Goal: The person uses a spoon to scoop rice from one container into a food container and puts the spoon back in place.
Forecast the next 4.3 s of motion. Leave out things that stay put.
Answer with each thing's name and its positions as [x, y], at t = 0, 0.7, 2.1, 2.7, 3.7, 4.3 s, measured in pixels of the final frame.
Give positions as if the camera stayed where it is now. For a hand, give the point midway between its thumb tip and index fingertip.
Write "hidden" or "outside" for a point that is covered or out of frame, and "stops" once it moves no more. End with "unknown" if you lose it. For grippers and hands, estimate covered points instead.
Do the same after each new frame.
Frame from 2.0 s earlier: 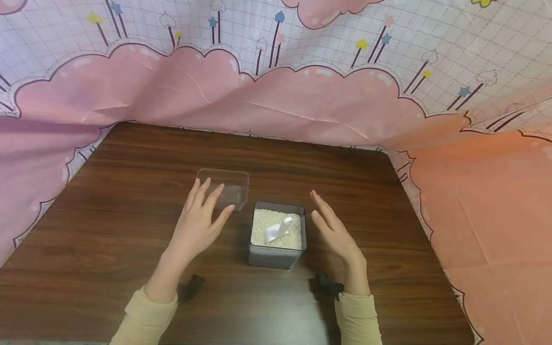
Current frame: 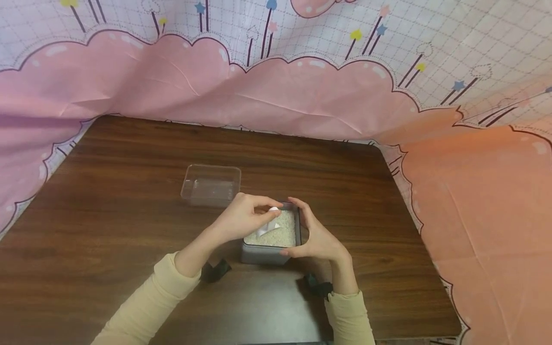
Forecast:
white plastic scoop: [267, 226] [260, 216] [257, 210] [257, 208] [247, 194] [221, 173]
left hand: [283, 209] [262, 190] [233, 186] [231, 184] [216, 175] [187, 161]

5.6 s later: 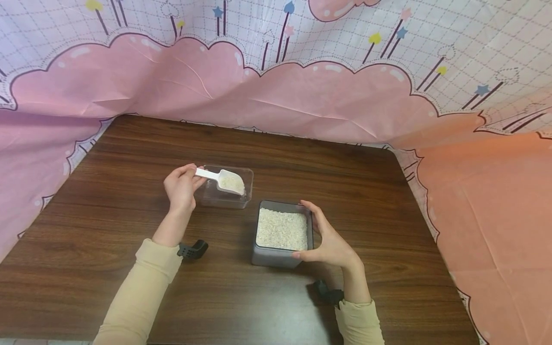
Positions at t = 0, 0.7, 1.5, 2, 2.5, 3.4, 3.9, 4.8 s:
white plastic scoop: [223, 180] [227, 179] [224, 176] [226, 173] [224, 172] [259, 196] [268, 208] [273, 216]
left hand: [201, 166] [207, 161] [217, 159] [210, 155] [195, 158] [238, 172] [257, 179] [261, 191]

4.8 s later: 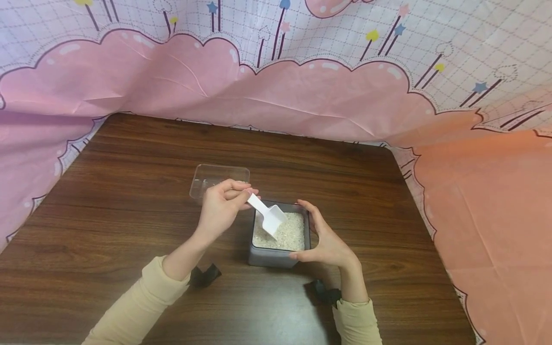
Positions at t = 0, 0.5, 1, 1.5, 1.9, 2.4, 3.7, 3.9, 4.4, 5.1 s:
white plastic scoop: [269, 216] [271, 219] [269, 217] [268, 217] [269, 216] [267, 212] [258, 197] [256, 195] [242, 186] [221, 175]
left hand: [257, 190] [258, 195] [254, 193] [250, 192] [247, 193] [241, 188] [229, 175] [226, 173] [210, 167] [189, 165]

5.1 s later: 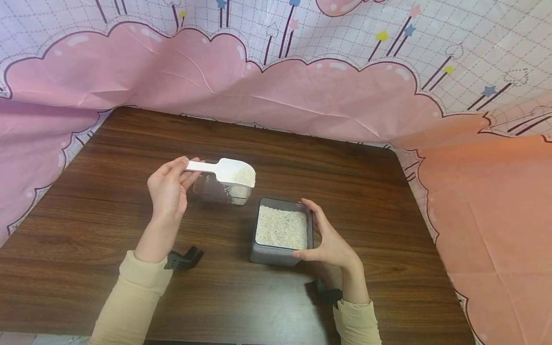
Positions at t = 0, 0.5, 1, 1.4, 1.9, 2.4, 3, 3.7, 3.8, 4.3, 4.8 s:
white plastic scoop: [225, 171] [218, 170] [214, 173] [215, 176] [216, 177] [218, 174] [214, 166] [224, 165] [226, 166] [252, 187] [263, 201]
left hand: [194, 160] [189, 162] [188, 165] [193, 163] [197, 161] [205, 156] [194, 146] [191, 146] [193, 147] [223, 159] [244, 168]

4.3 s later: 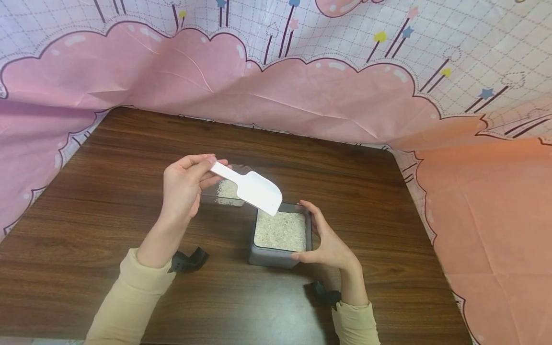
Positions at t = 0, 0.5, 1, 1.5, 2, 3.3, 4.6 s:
white plastic scoop: [250, 187] [262, 201] [269, 207] [271, 214] [272, 218] [266, 214] [263, 200]
left hand: [222, 158] [243, 167] [260, 179] [264, 191] [260, 195] [243, 190] [233, 179]

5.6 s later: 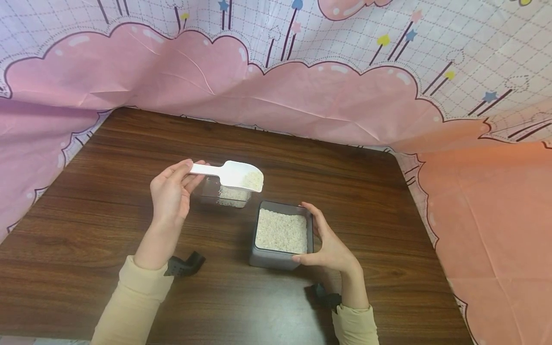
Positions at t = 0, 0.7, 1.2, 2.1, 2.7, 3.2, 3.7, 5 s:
white plastic scoop: [231, 174] [214, 172] [208, 174] [210, 179] [212, 176] [217, 171] [227, 169] [272, 212]
left hand: [199, 163] [186, 164] [183, 166] [188, 162] [201, 158] [203, 151] [196, 149] [263, 186]

